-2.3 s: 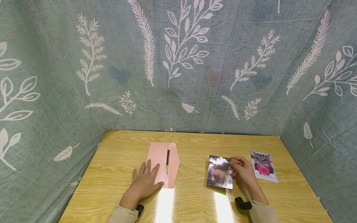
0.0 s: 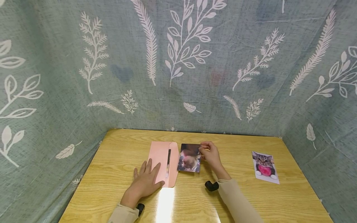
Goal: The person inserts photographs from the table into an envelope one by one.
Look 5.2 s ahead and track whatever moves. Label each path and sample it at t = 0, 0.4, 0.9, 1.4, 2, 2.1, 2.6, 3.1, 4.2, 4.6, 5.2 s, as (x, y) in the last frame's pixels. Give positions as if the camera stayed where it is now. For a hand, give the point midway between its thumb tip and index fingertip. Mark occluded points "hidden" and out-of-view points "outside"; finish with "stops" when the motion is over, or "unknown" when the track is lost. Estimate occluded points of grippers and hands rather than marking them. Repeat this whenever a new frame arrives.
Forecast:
dark glossy photograph: (190, 158) (185, 158) (181, 159) (181, 159) (181, 158) (180, 159) (177, 160) (175, 161) (172, 162) stops
right hand: (196, 146) (192, 146) (187, 147) (187, 147) (187, 147) (186, 147) (181, 148) (178, 149) (172, 151) (171, 151) (177, 154)

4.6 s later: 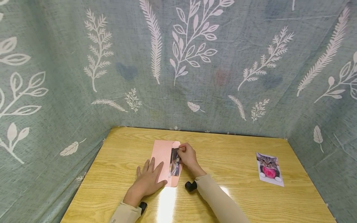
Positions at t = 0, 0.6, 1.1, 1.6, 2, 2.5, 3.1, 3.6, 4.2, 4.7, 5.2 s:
right hand: (174, 150) (180, 154) (179, 156) (178, 156) (176, 156) (174, 156) (172, 156) (171, 156) (173, 156) (191, 155) (212, 154)

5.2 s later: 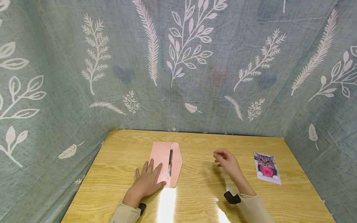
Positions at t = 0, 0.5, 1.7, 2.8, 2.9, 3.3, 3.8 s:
right hand: (210, 154) (232, 154) (272, 156) (271, 160) (272, 160) (275, 158) (270, 157)

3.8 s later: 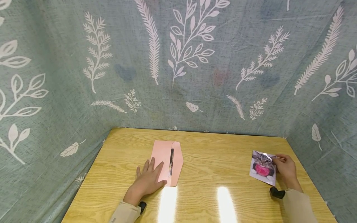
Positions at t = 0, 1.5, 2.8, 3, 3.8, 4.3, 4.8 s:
photograph of cat with pink heart: (263, 168) (230, 160) (206, 156) (203, 156) (195, 156) (192, 156) (189, 157)
right hand: (272, 157) (238, 148) (212, 143) (209, 143) (201, 142) (198, 143) (195, 143)

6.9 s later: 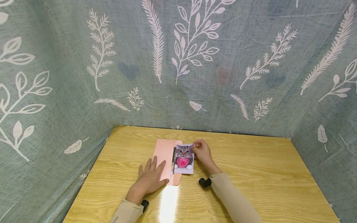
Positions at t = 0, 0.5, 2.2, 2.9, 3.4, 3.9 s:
right hand: (188, 146) (185, 146) (181, 146) (183, 148) (184, 151) (182, 151)

